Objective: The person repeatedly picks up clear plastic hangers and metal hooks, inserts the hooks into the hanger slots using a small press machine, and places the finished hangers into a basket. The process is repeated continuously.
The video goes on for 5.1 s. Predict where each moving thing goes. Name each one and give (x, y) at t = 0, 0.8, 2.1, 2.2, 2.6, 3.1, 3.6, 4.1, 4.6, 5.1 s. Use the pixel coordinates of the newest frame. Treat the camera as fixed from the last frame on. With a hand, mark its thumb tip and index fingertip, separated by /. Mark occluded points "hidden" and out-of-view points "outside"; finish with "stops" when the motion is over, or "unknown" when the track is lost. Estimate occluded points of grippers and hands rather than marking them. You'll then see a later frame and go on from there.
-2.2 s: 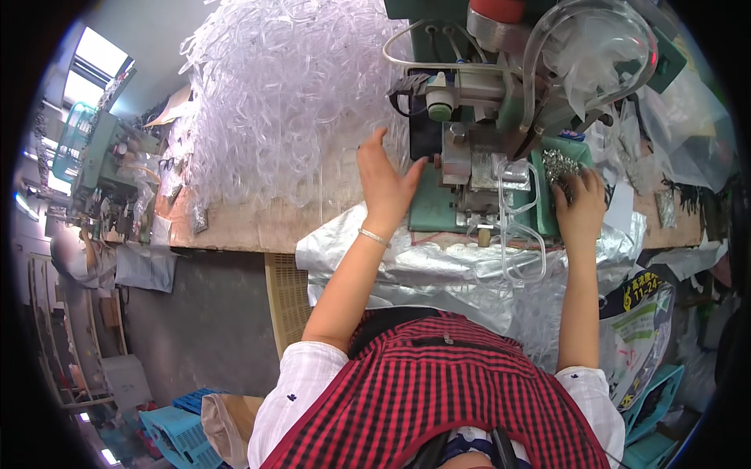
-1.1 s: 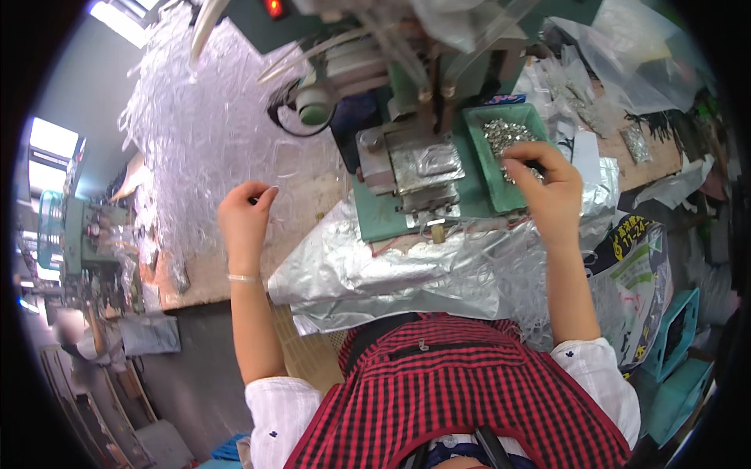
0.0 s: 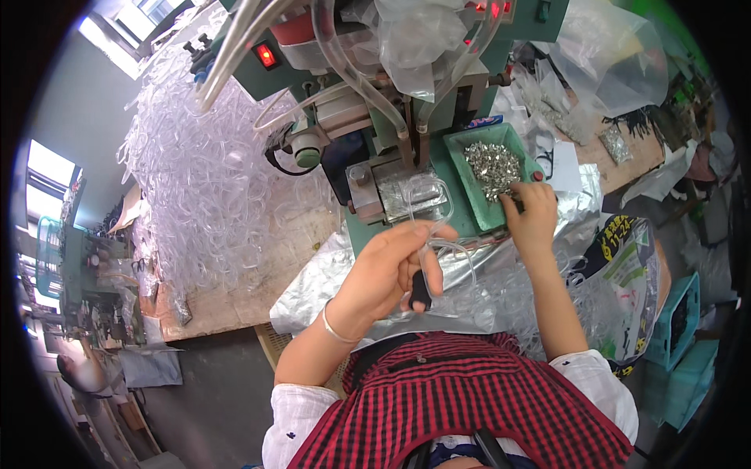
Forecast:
clear plastic eyeglass frame: hidden hidden (265, 224) (292, 169) (285, 185) (436, 238) (438, 235) (438, 235) (438, 235) hidden
clear plastic eyeglass frame: hidden hidden hidden hidden hidden hidden hidden hidden (283, 215) (298, 171)
left hand: (418, 229)/(450, 242) (337, 220)/(328, 212) (270, 222)/(265, 215) (273, 187)/(261, 173) (288, 196)/(289, 182) (424, 222)/(441, 231) (338, 221)/(339, 218) (317, 143)/(306, 133) (293, 228)/(285, 227) (297, 185)/(283, 163)
right hand: (506, 200)/(513, 194) (514, 170)/(514, 162) (420, 179)/(425, 140) (414, 178)/(420, 140) (428, 195)/(432, 154) (498, 169)/(501, 161) (515, 171)/(514, 165) (504, 174)/(502, 166) (457, 173)/(454, 154) (420, 175)/(438, 122)

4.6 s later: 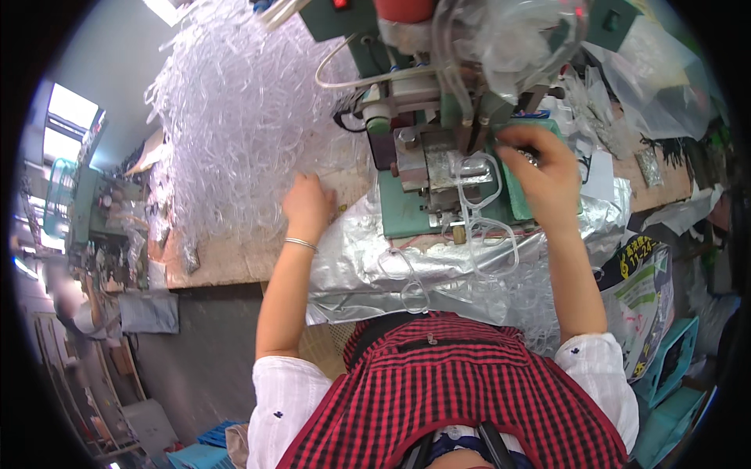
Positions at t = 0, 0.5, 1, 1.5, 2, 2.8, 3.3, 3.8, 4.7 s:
clear plastic eyeglass frame: (317, 170) (363, 115) (471, 224) (489, 213) (486, 214) (486, 214) hidden hidden hidden
clear plastic eyeglass frame: hidden hidden hidden hidden hidden (305, 185) (362, 91) (489, 215) (486, 213)
left hand: (325, 185)/(316, 182) (355, 131)/(345, 105) (464, 209)/(477, 227) (478, 196)/(493, 213) (384, 164)/(359, 149) (321, 195)/(315, 200) (341, 118)/(326, 103) (476, 233)/(474, 234) (394, 168)/(376, 152)
right hand: (509, 158)/(510, 138) (476, 150)/(500, 103) (539, 180)/(546, 170) (536, 169)/(544, 161) (543, 158)/(543, 149) (491, 148)/(491, 131) (477, 160)/(487, 115) (543, 171)/(548, 167) (542, 170)/(541, 160)

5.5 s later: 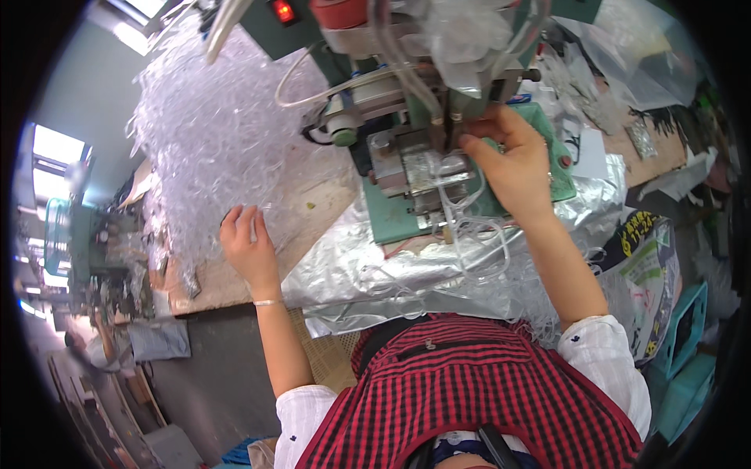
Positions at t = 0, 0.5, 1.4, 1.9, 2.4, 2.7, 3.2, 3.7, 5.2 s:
clear plastic eyeglass frame: hidden (324, 121) (321, 112) (473, 209) (470, 213) (470, 213) (470, 213) hidden hidden
clear plastic eyeglass frame: hidden hidden hidden hidden hidden hidden (275, 227) (310, 137) (475, 211)
left hand: (256, 215)/(252, 213) (344, 147)/(303, 149) (317, 134)/(298, 130) (463, 233)/(463, 228) (365, 179)/(312, 152) (359, 173)/(303, 150) (285, 240)/(270, 229) (289, 151)/(290, 124) (463, 203)/(487, 212)
right hand: (463, 142)/(466, 118) (455, 163)/(458, 105) (453, 159)/(459, 109) (550, 178)/(557, 159) (530, 154)/(530, 145) (526, 156)/(526, 146) (488, 152)/(483, 139) (445, 150)/(453, 107) (521, 143)/(521, 134)

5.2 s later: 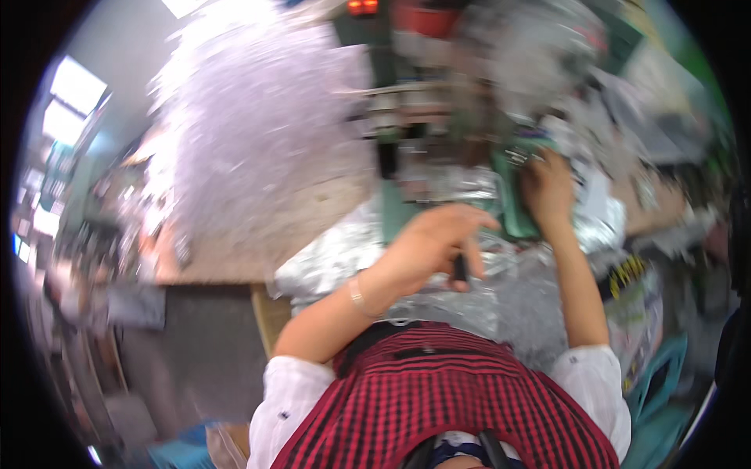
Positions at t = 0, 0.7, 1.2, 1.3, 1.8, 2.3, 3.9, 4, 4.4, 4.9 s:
clear plastic eyeglass frame: hidden hidden (301, 169) (317, 177) (342, 111) (471, 230) (472, 234) (472, 234) hidden hidden
clear plastic eyeglass frame: hidden hidden hidden hidden hidden hidden (320, 174) (322, 165) (361, 112) (475, 229)
left hand: (472, 220)/(492, 233) (263, 261)/(258, 256) (311, 187)/(310, 181) (318, 180)/(323, 180) (363, 131)/(372, 108) (463, 210)/(485, 226) (313, 171)/(311, 166) (312, 168)/(309, 161) (353, 140)/(345, 121) (460, 245)/(464, 243)
right hand: (531, 177)/(533, 168) (546, 183)/(547, 176) (506, 175)/(507, 162) (484, 166)/(490, 142) (470, 181)/(486, 135) (530, 189)/(535, 180) (475, 172)/(485, 145) (474, 171)/(485, 141) (482, 176)/(485, 130) (533, 190)/(540, 184)

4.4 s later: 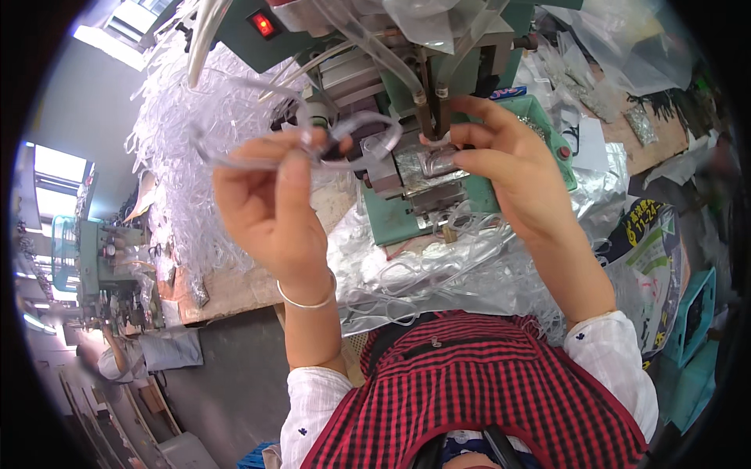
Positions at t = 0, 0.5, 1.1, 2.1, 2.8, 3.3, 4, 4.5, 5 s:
clear plastic eyeglass frame: (303, 129) (465, 208) (461, 209) (461, 209) hidden hidden hidden hidden hidden
clear plastic eyeglass frame: hidden hidden hidden hidden (414, 244) (469, 207) (459, 210) (459, 210) hidden
clear plastic eyeglass frame: hidden hidden hidden hidden hidden hidden hidden (251, 187) (276, 129)
left hand: (297, 162)/(283, 146) (451, 230)/(453, 227) (181, 261)/(176, 256) (254, 220)/(244, 239) (401, 250)/(397, 246) (453, 237)/(464, 224) (230, 189)/(233, 175) (252, 197)/(251, 201) (264, 157)/(249, 138)
right hand: (453, 153)/(445, 102) (522, 149)/(527, 141) (523, 139)/(528, 135) (446, 140)/(451, 100) (519, 150)/(522, 139) (533, 133)/(534, 128) (516, 139)/(515, 130) (462, 144)/(466, 118) (432, 150)/(439, 105)

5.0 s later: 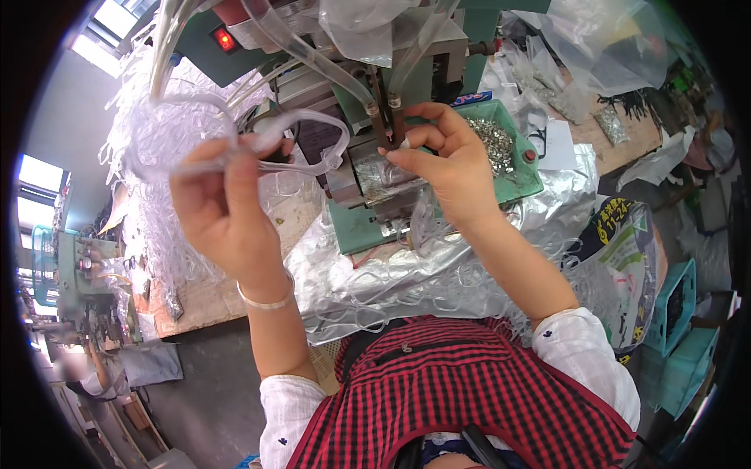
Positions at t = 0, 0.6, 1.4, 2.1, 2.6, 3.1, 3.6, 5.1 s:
clear plastic eyeglass frame: (241, 141) (415, 220) (422, 218) (422, 218) hidden hidden hidden hidden
clear plastic eyeglass frame: hidden hidden hidden (272, 215) (288, 184) (428, 215) (441, 213) hidden
left hand: (230, 168)/(216, 149) (406, 199)/(427, 216) (220, 175)/(212, 182) (262, 206)/(272, 205) (290, 194)/(278, 193) (414, 230)/(416, 232) (236, 271)/(219, 268) (244, 171)/(253, 145)
right hand: (395, 159)/(403, 114) (482, 161)/(483, 151) (483, 137)/(484, 130) (409, 156)/(417, 121) (420, 176)/(415, 123) (488, 157)/(492, 150) (505, 151)/(503, 146) (417, 168)/(416, 124)

